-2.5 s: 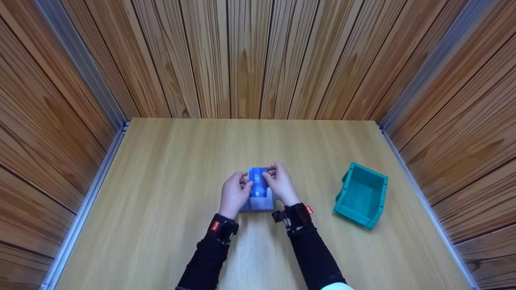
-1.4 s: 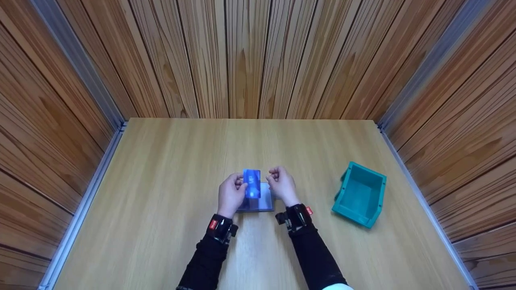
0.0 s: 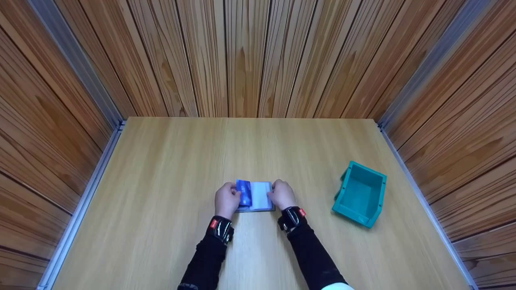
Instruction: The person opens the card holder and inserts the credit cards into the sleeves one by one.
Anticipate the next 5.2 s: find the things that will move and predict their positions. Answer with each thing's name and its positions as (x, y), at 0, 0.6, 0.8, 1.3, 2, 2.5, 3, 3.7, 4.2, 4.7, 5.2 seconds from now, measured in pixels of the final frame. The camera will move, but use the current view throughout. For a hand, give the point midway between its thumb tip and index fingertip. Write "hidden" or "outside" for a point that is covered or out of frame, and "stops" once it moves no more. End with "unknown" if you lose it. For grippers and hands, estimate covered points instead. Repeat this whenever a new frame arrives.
blue credit card: (244, 193) (244, 194) (244, 195) (244, 195) (248, 195) (254, 196) (258, 196) stops
left hand: (242, 190) (243, 192) (243, 191) (244, 192) (247, 193) (253, 195) (255, 196) (256, 197) (253, 196) (235, 189) (228, 194)

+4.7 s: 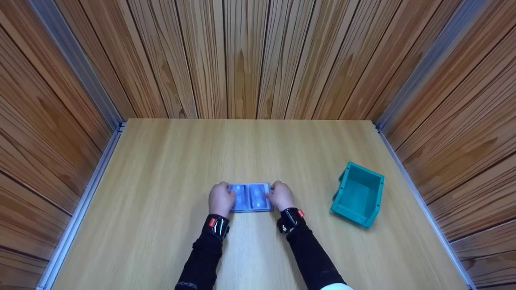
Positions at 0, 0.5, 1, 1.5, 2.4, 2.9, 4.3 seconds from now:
left hand: (234, 190) (228, 194) (227, 198) (229, 199) (231, 190) (240, 185) (257, 191)

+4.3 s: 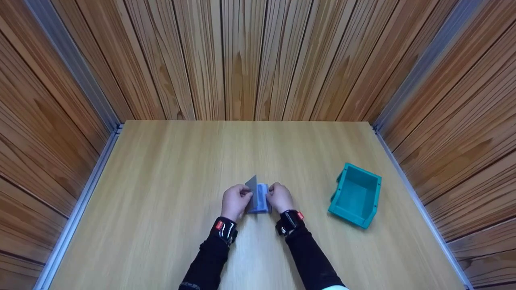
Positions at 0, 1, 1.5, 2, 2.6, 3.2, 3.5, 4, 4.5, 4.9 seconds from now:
right hand: (273, 193) (274, 193) (274, 193) (274, 193) (277, 186) (288, 184) (290, 188) (290, 192) stops

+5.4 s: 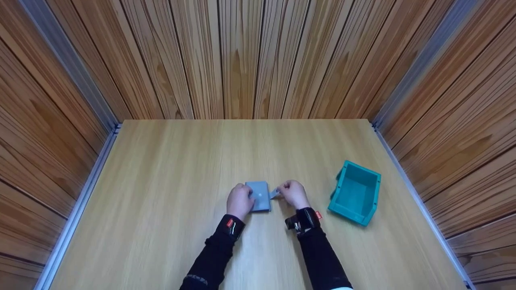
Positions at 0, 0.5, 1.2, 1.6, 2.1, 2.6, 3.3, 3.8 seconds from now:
right hand: (284, 189) (277, 188) (269, 190) (266, 192) stops

